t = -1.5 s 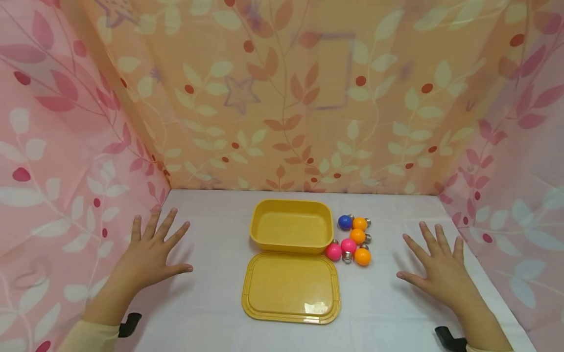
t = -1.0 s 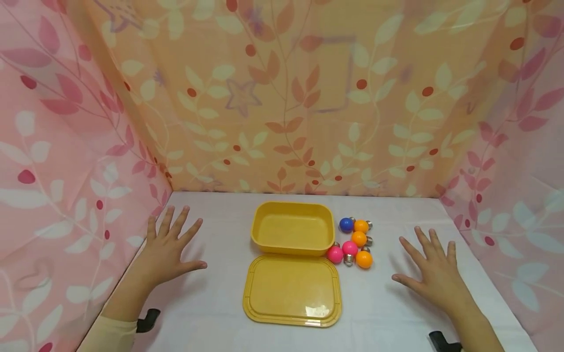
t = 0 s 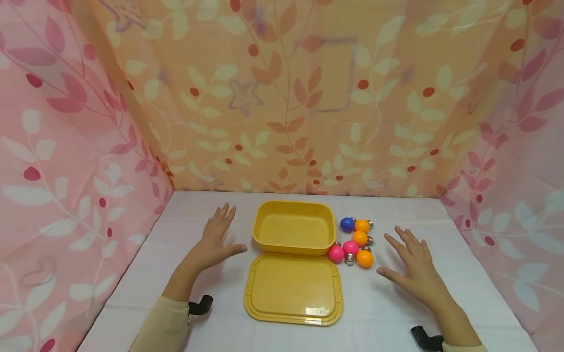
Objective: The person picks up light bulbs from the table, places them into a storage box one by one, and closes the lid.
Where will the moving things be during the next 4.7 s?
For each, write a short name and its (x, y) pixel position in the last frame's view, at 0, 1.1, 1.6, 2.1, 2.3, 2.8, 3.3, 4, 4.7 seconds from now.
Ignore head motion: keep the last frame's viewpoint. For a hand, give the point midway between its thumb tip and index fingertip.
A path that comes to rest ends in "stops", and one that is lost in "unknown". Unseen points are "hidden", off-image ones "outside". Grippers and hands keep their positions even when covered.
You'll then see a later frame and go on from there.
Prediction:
orange light bulb: (365, 259) (365, 259) (365, 259) (365, 260) (368, 260) (370, 259) (367, 242) (336, 211) (300, 202)
left hand: (239, 229) (258, 233) stops
right hand: (381, 255) (373, 257) (369, 263) (367, 264) (369, 264) (370, 262) (369, 244) (336, 212) (298, 202)

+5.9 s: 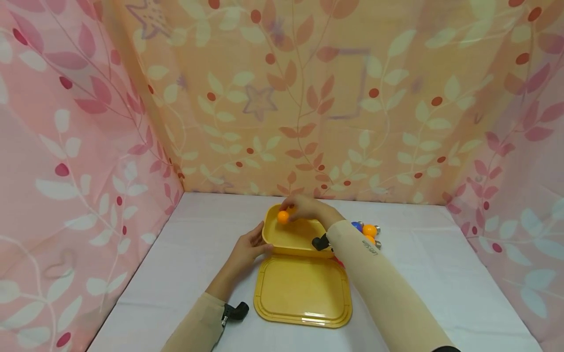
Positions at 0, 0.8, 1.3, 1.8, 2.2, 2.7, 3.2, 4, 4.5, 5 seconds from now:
orange light bulb: (283, 216) (275, 227) stops
right hand: (282, 217) (290, 209) (309, 222) (327, 240) (334, 241) (344, 236) (354, 239) (358, 248) (358, 254) (361, 248)

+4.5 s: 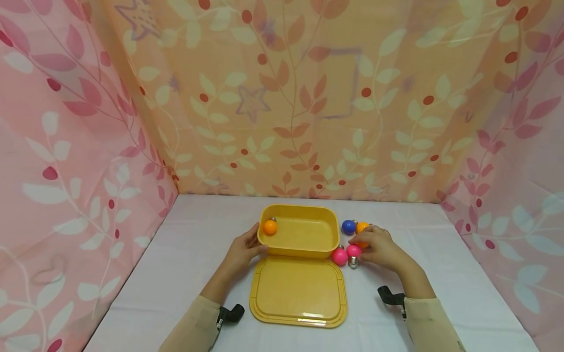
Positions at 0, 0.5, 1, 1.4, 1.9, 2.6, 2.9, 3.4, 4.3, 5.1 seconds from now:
pink light bulb: (353, 253) (355, 248) (357, 235) (349, 228) (332, 219) (306, 207) (297, 206) (286, 212) (282, 223) (287, 223)
right hand: (353, 253) (355, 248) (358, 235) (350, 228) (333, 221) (305, 206) (295, 205) (286, 212) (281, 219) (299, 211)

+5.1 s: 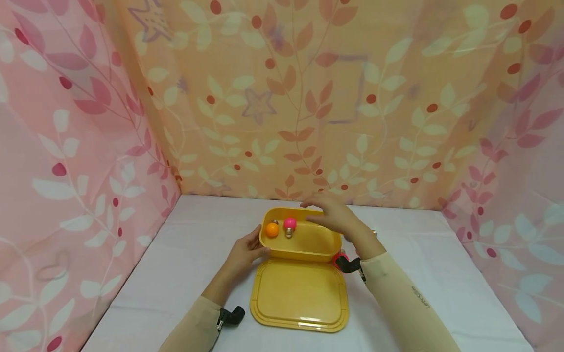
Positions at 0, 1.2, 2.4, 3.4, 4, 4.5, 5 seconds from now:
orange light bulb: (365, 247) (365, 247) (365, 247) (363, 247) (373, 232) (368, 225) (360, 220)
right hand: (302, 214) (362, 229) (370, 245) (366, 249) (373, 234) (369, 228) (361, 223)

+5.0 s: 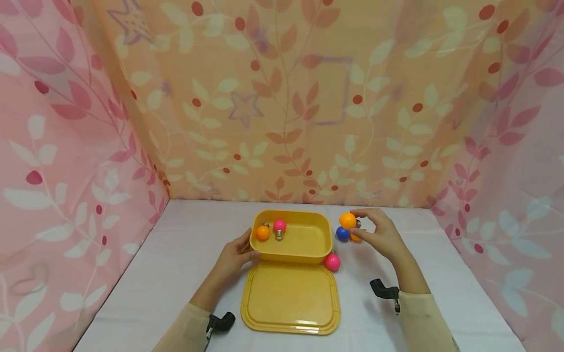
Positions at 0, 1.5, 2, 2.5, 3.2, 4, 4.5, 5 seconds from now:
orange light bulb: (348, 221) (308, 213) (299, 218) (296, 221) (291, 229) (287, 231) stops
right hand: (351, 223) (309, 214) (300, 218) (296, 223) (292, 230) (296, 224) (309, 231) (327, 237)

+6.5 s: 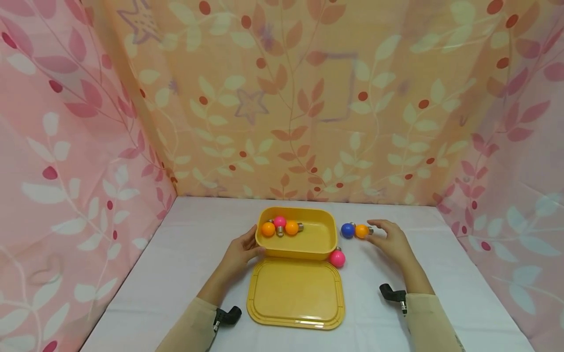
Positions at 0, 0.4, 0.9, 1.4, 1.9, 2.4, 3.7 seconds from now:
orange light bulb: (361, 232) (361, 231) (363, 234) (361, 236) (365, 230) (365, 224) (341, 219)
right hand: (368, 230) (366, 233) (367, 236) (367, 239) (370, 233) (371, 227) (346, 220)

